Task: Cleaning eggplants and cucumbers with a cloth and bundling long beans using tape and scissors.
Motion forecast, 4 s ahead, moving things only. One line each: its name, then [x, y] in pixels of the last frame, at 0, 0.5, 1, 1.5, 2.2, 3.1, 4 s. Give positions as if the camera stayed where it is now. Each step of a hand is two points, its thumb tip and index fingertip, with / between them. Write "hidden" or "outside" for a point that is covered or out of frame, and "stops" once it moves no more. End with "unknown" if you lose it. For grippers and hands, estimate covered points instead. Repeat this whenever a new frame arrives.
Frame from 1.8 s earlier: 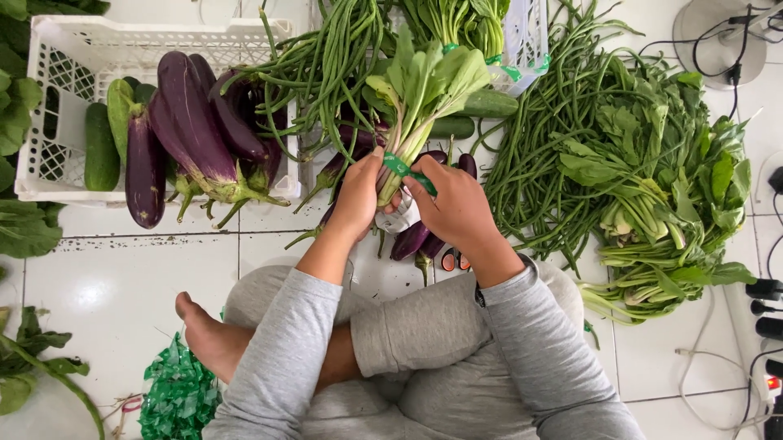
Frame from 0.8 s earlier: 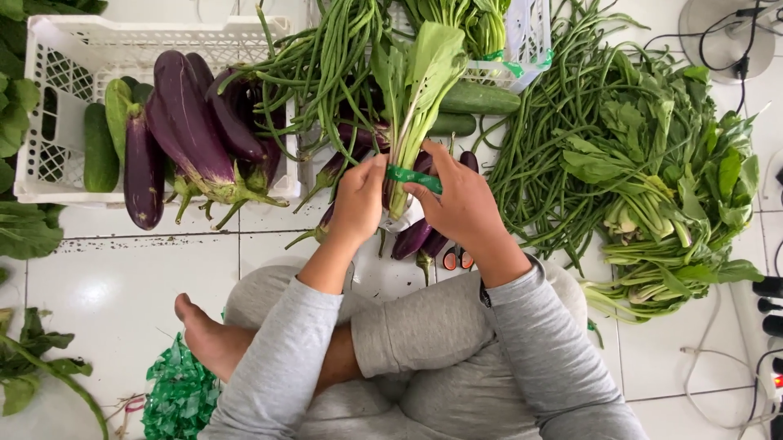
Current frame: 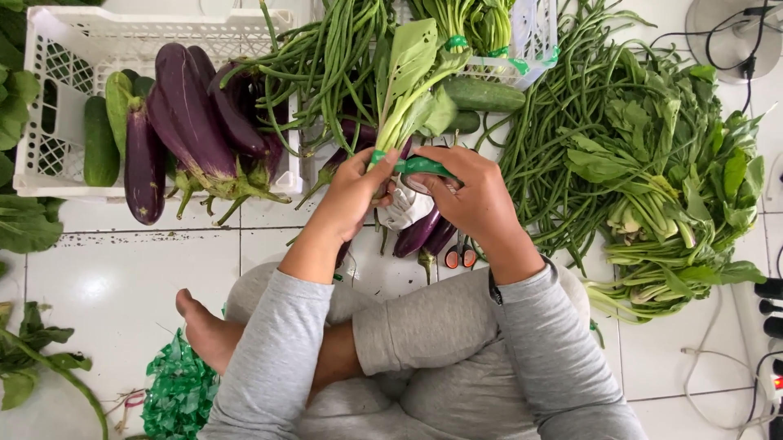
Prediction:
bunch of leafy greens: [407, 100] [408, 101] [410, 103] [410, 100] [407, 100] [405, 92] [450, 122]
roll of green tape: [431, 170] [430, 174] [424, 179] [413, 182] [414, 186] [415, 181] [429, 215]
left hand: [393, 152]/[396, 155] [378, 147]/[392, 154] [392, 152]/[396, 152] [395, 160]/[397, 159] [400, 156]/[406, 155] [385, 149]/[391, 129] [417, 182]/[410, 154]
right hand: [415, 170]/[415, 142] [411, 178]/[413, 153] [415, 180]/[407, 160] [413, 177]/[407, 166] [409, 185]/[400, 170] [404, 181]/[399, 157] [462, 238]/[471, 241]

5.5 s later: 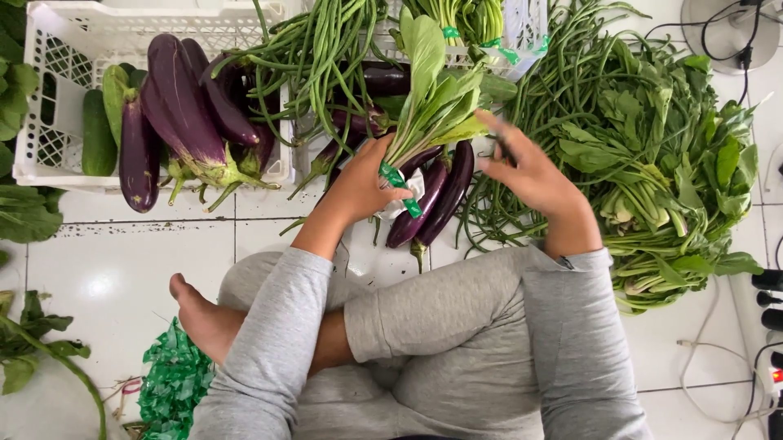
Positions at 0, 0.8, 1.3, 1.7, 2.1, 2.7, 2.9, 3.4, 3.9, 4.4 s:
bunch of leafy greens: [428, 104] [436, 119] [438, 121] [439, 125] [439, 124] [439, 126] [437, 130] [432, 121] [410, 76] [454, 102]
roll of green tape: [407, 202] [404, 207] [402, 210] [401, 213] [402, 213] [400, 215] [400, 218] [386, 223] [322, 232] [322, 232]
orange-handled scissors: [504, 147] [468, 193] [453, 188] [448, 187] [446, 187] [476, 206] [464, 205] [457, 203] [464, 222] [464, 222]
left hand: [412, 193]/[394, 134] [415, 207]/[404, 135] [412, 214]/[407, 139] [414, 219]/[411, 141] [413, 221]/[410, 142] [411, 214]/[405, 143] [409, 216]/[404, 147] [407, 201]/[399, 141] [391, 151]/[394, 131] [414, 180]/[414, 138]
right hand: [481, 157]/[478, 110] [477, 214]/[467, 193] [465, 203]/[451, 189] [458, 198]/[443, 185] [461, 196]/[444, 184] [487, 217]/[487, 204] [480, 202]/[481, 200] [484, 198]/[481, 201] [440, 172]/[439, 171] [418, 146]/[402, 152]

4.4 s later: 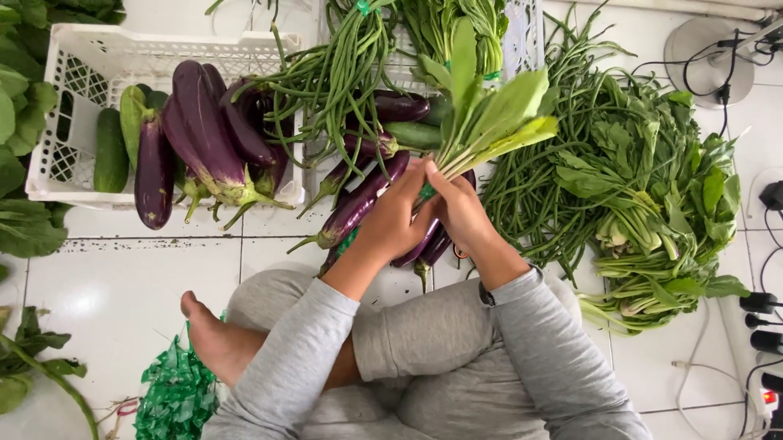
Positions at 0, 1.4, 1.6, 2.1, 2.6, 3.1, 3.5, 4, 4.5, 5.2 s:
bunch of leafy greens: [475, 128] [474, 15] [474, 14] [467, 25] stops
roll of green tape: [347, 242] [347, 242] [347, 242] [347, 242] [375, 255] [411, 209] [418, 176] [413, 184] [383, 224] [382, 242]
white cloth: [423, 211] [423, 211] [423, 211] [423, 211] [410, 203] [446, 185] [435, 182] [462, 184] [445, 178] [446, 163]
left hand: [434, 200]/[434, 161] [431, 187]/[422, 171] [425, 183]/[419, 173] [383, 201]/[388, 198] [371, 220]/[371, 214] [393, 195]/[394, 175] [395, 160]/[404, 141] [393, 172]/[401, 155] [372, 208]/[381, 204] [382, 208]/[357, 182]
right hand: [437, 168]/[419, 173] [467, 80]/[472, 66] [464, 83]/[468, 73] [437, 196]/[438, 194] [433, 211]/[430, 203] [465, 171]/[462, 161] [442, 170]/[433, 150] [434, 171]/[433, 166] [449, 189]/[453, 163] [454, 166]/[462, 158]

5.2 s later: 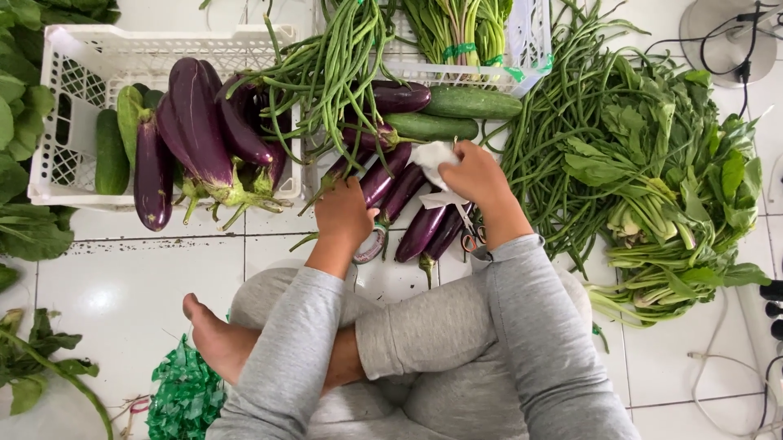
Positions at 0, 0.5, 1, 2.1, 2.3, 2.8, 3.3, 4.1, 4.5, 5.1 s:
white cloth: [436, 165] [439, 187] [439, 187] [439, 187] [439, 187] [424, 178] [480, 131] [542, 98] [373, 194] [482, 134]
large green cucumber: [472, 103] [467, 104] [476, 111] [455, 116] [422, 151] [394, 119] [370, 103] [422, 144] [385, 114] [389, 148]
left hand: [373, 211]/[347, 185] [394, 207]/[371, 215] [403, 207]/[383, 216] [414, 182]/[385, 152] [431, 208]/[395, 133] [408, 177]/[385, 138] [369, 151]/[361, 124] [419, 192]/[412, 154] [367, 164]/[386, 133] [383, 171]/[393, 149]
right hand: [445, 167]/[454, 158] [448, 139]/[454, 94] [446, 132]/[460, 108] [437, 136]/[468, 89] [438, 155]/[449, 111] [419, 203]/[427, 170] [479, 124]/[487, 96] [532, 99]/[563, 70] [404, 178]/[393, 132] [475, 138]/[508, 121]

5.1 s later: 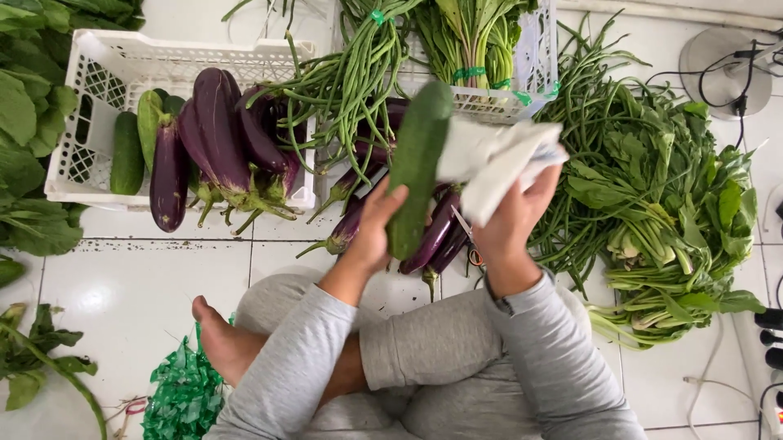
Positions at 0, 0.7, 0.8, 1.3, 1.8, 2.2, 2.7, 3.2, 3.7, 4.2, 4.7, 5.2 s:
white cloth: [504, 159] [505, 140] [500, 158] [391, 202] [497, 145] [361, 237] [452, 157] [363, 240] [468, 151] [360, 245] [413, 212] [383, 227]
large green cucumber: [418, 169] [435, 193] [423, 186] [401, 155] [433, 198] [348, 156] [424, 205] [360, 160] [433, 225] [353, 159] [411, 176] [366, 158]
left hand: [404, 188]/[412, 167] [449, 216]/[432, 169] [432, 198]/[418, 162] [394, 175]/[378, 124] [433, 209]/[437, 187] [300, 157]/[381, 147] [418, 188]/[414, 162] [314, 156]/[383, 144] [429, 205]/[437, 177] [320, 155]/[367, 145] [389, 180]/[405, 152] [338, 156]/[380, 149]
right hand: [498, 163]/[530, 148] [519, 138]/[531, 125] [511, 149]/[522, 145] [400, 194]/[410, 191] [514, 137]/[520, 139] [376, 236]/[368, 233] [468, 148]/[473, 154] [371, 238]/[372, 226] [484, 142]/[488, 135] [358, 265]/[344, 217] [398, 203]/[434, 133] [376, 252]/[368, 180]

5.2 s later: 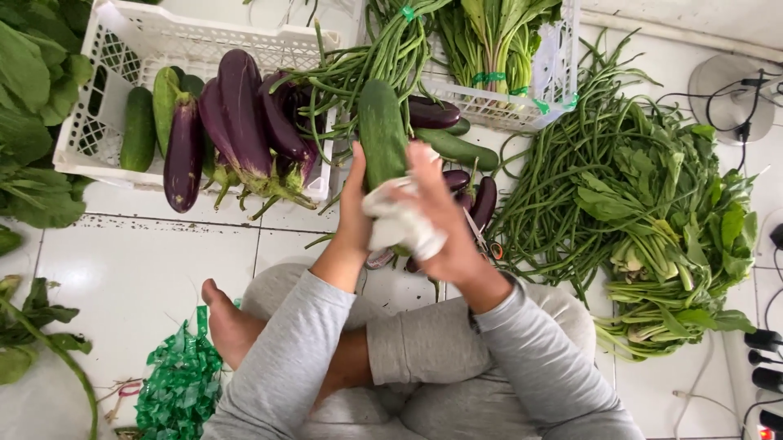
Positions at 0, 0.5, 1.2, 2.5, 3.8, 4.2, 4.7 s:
white cloth: [401, 220] [457, 178] [388, 234] [413, 208] [415, 211] [527, 136] [455, 190]
large green cucumber: [385, 149] [433, 219] [405, 141] [436, 155] [444, 164] [462, 202] [414, 177]
left hand: [358, 145]/[400, 142] [426, 184]/[434, 153] [384, 156]/[417, 145] [428, 190]/[442, 173] [408, 170]/[436, 148] [440, 194]/[455, 169] [386, 154]/[416, 147]
right hand: [395, 245]/[392, 171] [464, 185]/[448, 131] [376, 272]/[362, 197] [396, 203]/[389, 173] [394, 218]/[409, 188] [537, 123]/[545, 68] [467, 185]/[452, 201]

